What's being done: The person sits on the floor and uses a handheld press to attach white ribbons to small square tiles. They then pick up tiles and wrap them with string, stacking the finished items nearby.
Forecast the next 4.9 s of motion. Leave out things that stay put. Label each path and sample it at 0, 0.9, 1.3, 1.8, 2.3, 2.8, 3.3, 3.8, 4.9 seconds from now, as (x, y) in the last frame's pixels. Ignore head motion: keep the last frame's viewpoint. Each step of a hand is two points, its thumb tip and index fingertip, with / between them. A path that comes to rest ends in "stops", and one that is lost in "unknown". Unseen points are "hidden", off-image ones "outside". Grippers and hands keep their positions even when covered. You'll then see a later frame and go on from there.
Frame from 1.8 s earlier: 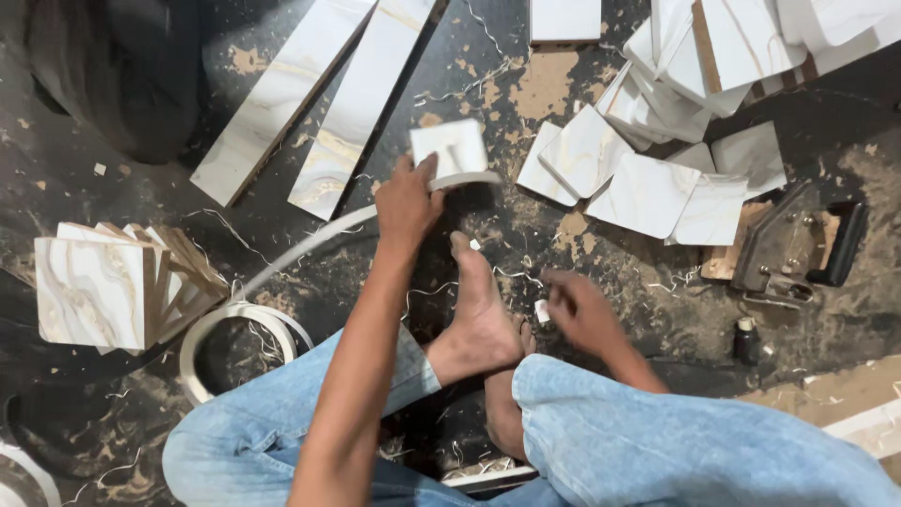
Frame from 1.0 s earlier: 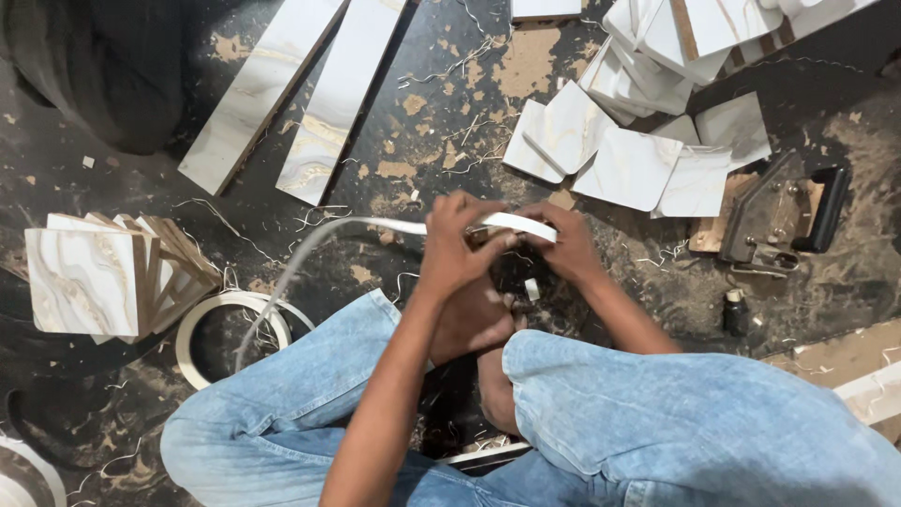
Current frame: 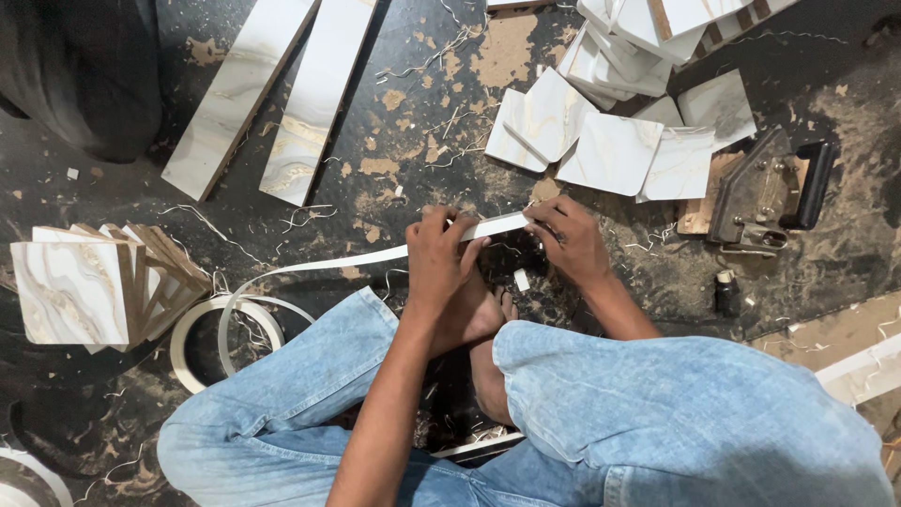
square marble-patterned tile: (487, 225) (505, 220) (497, 224) (491, 223) hidden hidden hidden hidden (464, 231)
white edge-banding ribbon: (359, 259) (370, 257) (364, 258) (357, 259) (340, 255) (328, 257) (317, 262) (329, 249) (345, 267)
metal iron press with black handle: (767, 190) (767, 190) (738, 232) (551, 230) (503, 218) (481, 224) (473, 226) (474, 228) (519, 227)
left hand: (487, 242)/(475, 222) (507, 233)/(504, 218) (498, 236)/(496, 219) (494, 232)/(496, 215) (457, 241)/(458, 230) (442, 241)/(440, 235) (428, 243)/(422, 227) (444, 239)/(439, 223) (461, 241)/(463, 219)
right hand: (528, 227)/(529, 212) (795, 168)/(808, 167) (786, 173)/(769, 198) (546, 184)/(567, 214) (496, 184)/(521, 212) (476, 192)/(500, 219) (464, 195)/(488, 221) (465, 197)/(493, 223) (515, 189)/(535, 219)

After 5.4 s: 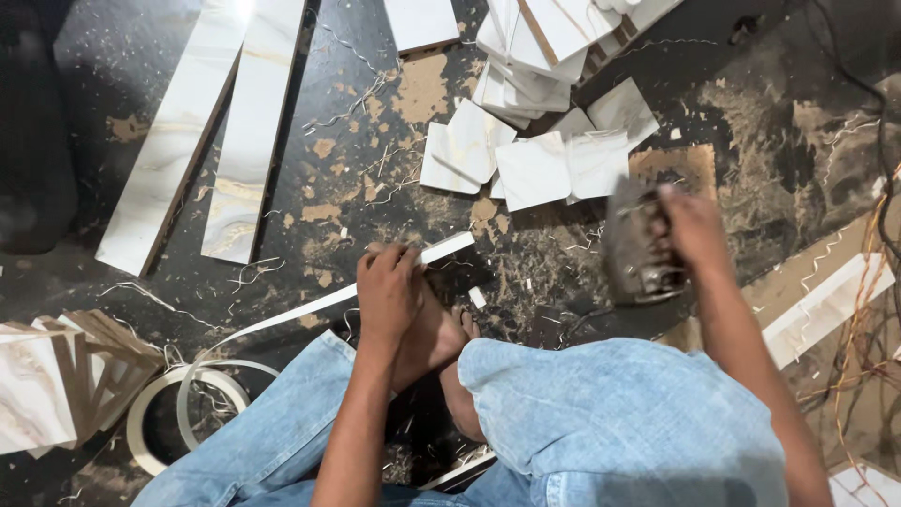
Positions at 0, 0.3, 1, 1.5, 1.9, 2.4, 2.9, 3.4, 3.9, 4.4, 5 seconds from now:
square marble-patterned tile: (439, 249) (442, 248) (434, 249) (405, 251) (416, 251) (426, 248) (436, 244) (433, 256) (456, 252) (454, 251) (442, 245)
white edge-banding ribbon: (313, 306) (315, 303) (312, 306) (305, 302) (300, 306) (313, 305) (315, 313) (314, 316) (343, 313) (339, 312) (330, 300)
metal iron press with black handle: (648, 242) (691, 185) (682, 183) (682, 183) (682, 183) (682, 183) (682, 183) (682, 183) (682, 183) (667, 202) (500, 237)
left hand: (422, 270)/(417, 250) (422, 271)/(420, 246) (417, 272)/(418, 253) (409, 268)/(407, 251) (415, 264)/(406, 253) (422, 218)/(424, 235) (402, 214)/(419, 228) (438, 271)/(423, 245) (443, 269)/(444, 248) (439, 272)/(442, 250) (433, 267)/(432, 247)
right hand: (667, 190)/(654, 217) (744, 133)/(717, 155) (465, 252)/(460, 234) (425, 264)/(401, 227) (441, 260)/(425, 222) (454, 247)/(431, 212) (448, 265)/(440, 213) (461, 259)/(453, 239) (485, 255)/(470, 236) (682, 168)/(693, 179) (520, 184)/(514, 209)

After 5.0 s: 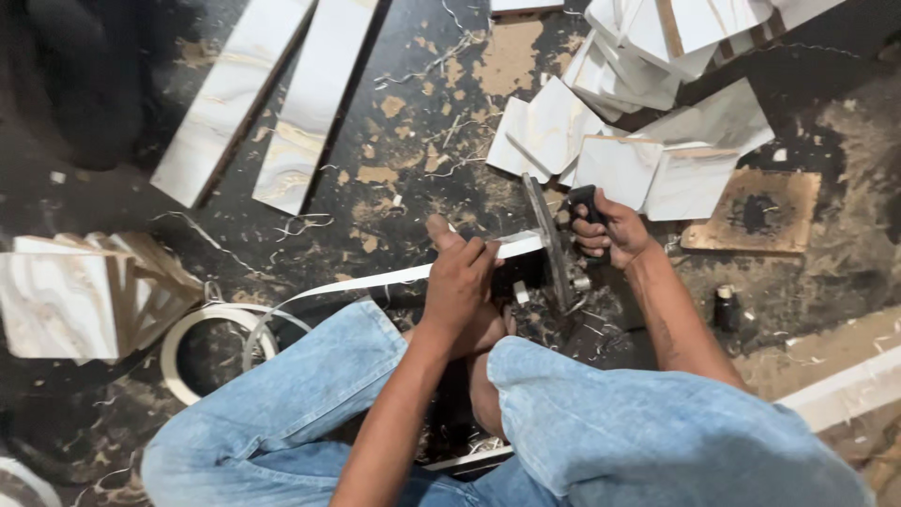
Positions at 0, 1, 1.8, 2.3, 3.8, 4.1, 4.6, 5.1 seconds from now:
square marble-patterned tile: (507, 242) (502, 249) (471, 262) (458, 259) hidden (496, 256) (502, 248) (490, 248)
white edge-banding ribbon: (380, 279) (380, 277) (355, 284) (344, 289) (329, 243) (351, 242) (351, 238) (349, 235)
metal iron press with black handle: (566, 242) (572, 251) (521, 259) (514, 259) (513, 279) (684, 280) (790, 216) (790, 216)
left hand: (493, 264)/(496, 243) (492, 268)/(499, 245) (473, 266)/(472, 253) (472, 260)/(460, 239) (468, 273)/(465, 247) (469, 273)/(470, 255) (475, 266)/(477, 249) (471, 263)/(474, 249)
right hand: (600, 188)/(586, 214) (610, 210)/(605, 230) (503, 239)/(522, 236) (491, 239)/(513, 235) (484, 249)/(500, 235) (736, 239)/(718, 246) (849, 173)/(849, 173) (500, 196)/(516, 228)

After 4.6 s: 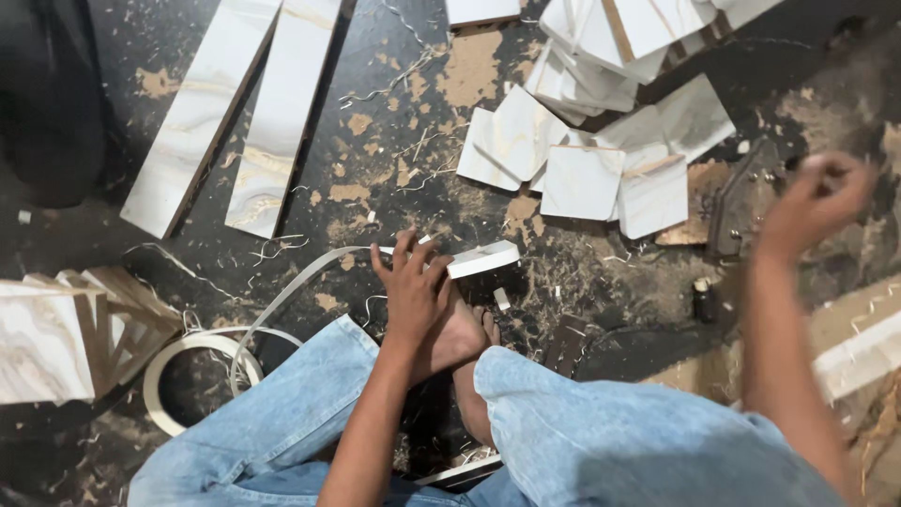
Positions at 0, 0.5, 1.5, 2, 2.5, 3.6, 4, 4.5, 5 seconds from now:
square marble-patterned tile: (476, 258) (464, 259) (481, 251) (492, 264) (506, 270) (485, 266) (484, 266) (349, 339) outside
white edge-banding ribbon: (324, 259) (327, 257) (332, 254) (329, 252) (327, 251) (308, 246) (307, 245) (319, 239) (319, 239)
black power cord connector: (704, 300) (704, 300) (704, 300) (704, 300) (730, 307) (800, 260) (777, 259) (805, 272) (805, 272)
flat dark scraper blade: (567, 345) (567, 345) (567, 345) (567, 345) (567, 345) (567, 345) (567, 345) (567, 345) (606, 408)
left hand: (451, 278)/(452, 261) (446, 275)/(448, 261) (483, 227)/(474, 242) (479, 228)/(476, 242) (500, 283)/(504, 262) (481, 286)/(470, 247) (477, 288)/(470, 260) (324, 373)/(322, 316) outside
right hand: (806, 163)/(806, 163) (470, 207)/(489, 237) (502, 192)/(491, 229) (574, 254)/(570, 254) (714, 311)/(739, 306) (782, 252)/(812, 258) (759, 258)/(804, 252) (572, 333)/(619, 301) (609, 348)/(609, 347)

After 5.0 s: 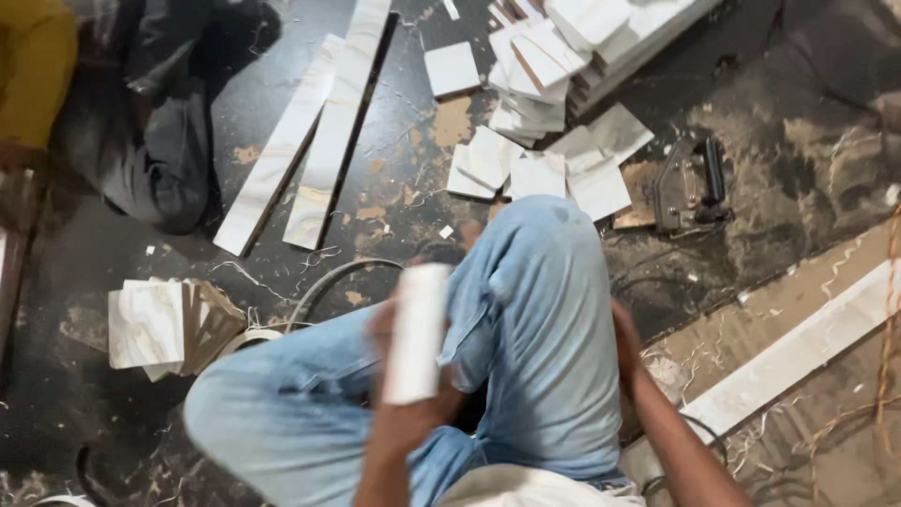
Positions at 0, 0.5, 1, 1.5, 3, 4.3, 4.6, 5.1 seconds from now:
square marble-patterned tile: (418, 332) (560, 305) (560, 303) (565, 306) (542, 329) (369, 154) stops
flat dark scraper blade: (585, 351) (614, 392) (603, 397) (608, 391) (662, 342) (545, 292) (537, 292) hidden
left hand: (443, 354)/(396, 298) (559, 350)/(557, 270) (573, 344)/(558, 268) (570, 352)/(561, 255) (516, 306)/(520, 277) (458, 120)/(444, 117) (550, 23)/(523, 15) (408, 76)/(399, 77)
right hand: (586, 314)/(591, 320) (626, 360)/(628, 349) (611, 337)/(607, 333) (605, 337)/(601, 328) (588, 316)/(586, 307) (532, 262)/(542, 273) (532, 261)/(540, 263) (442, 350)/(437, 352)

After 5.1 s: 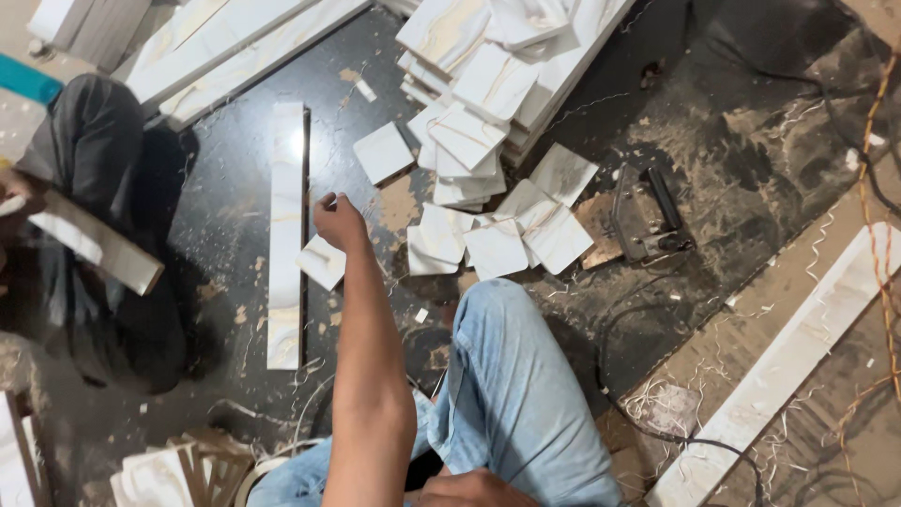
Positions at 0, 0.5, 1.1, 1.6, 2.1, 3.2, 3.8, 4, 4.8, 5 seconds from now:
square marble-patterned tile: (445, 232) (445, 232) (446, 234) (411, 234) (521, 387) (519, 384) (528, 382) (534, 385) (503, 369) (531, 414)
flat dark scraper blade: hidden hidden hidden (541, 423) (593, 497) (603, 436) (606, 309) (568, 311) (588, 447) (590, 436)
left hand: (337, 191)/(330, 191) (331, 209)/(327, 210) (445, 215)/(417, 185) (396, 245)/(381, 215) (519, 424)/(486, 396) (518, 427)/(467, 367) (514, 420)/(472, 354) (518, 419)/(480, 354) (485, 397)/(472, 372) (500, 452)/(488, 425)
right hand: outside/(431, 505) (448, 500)/(446, 495) (449, 488)/(447, 481) (532, 420)/(530, 416) (584, 430)/(582, 431) (566, 391)/(566, 383) (530, 353)/(526, 345) (494, 361)/(493, 348) (570, 416)/(560, 406) (562, 438)/(556, 410)

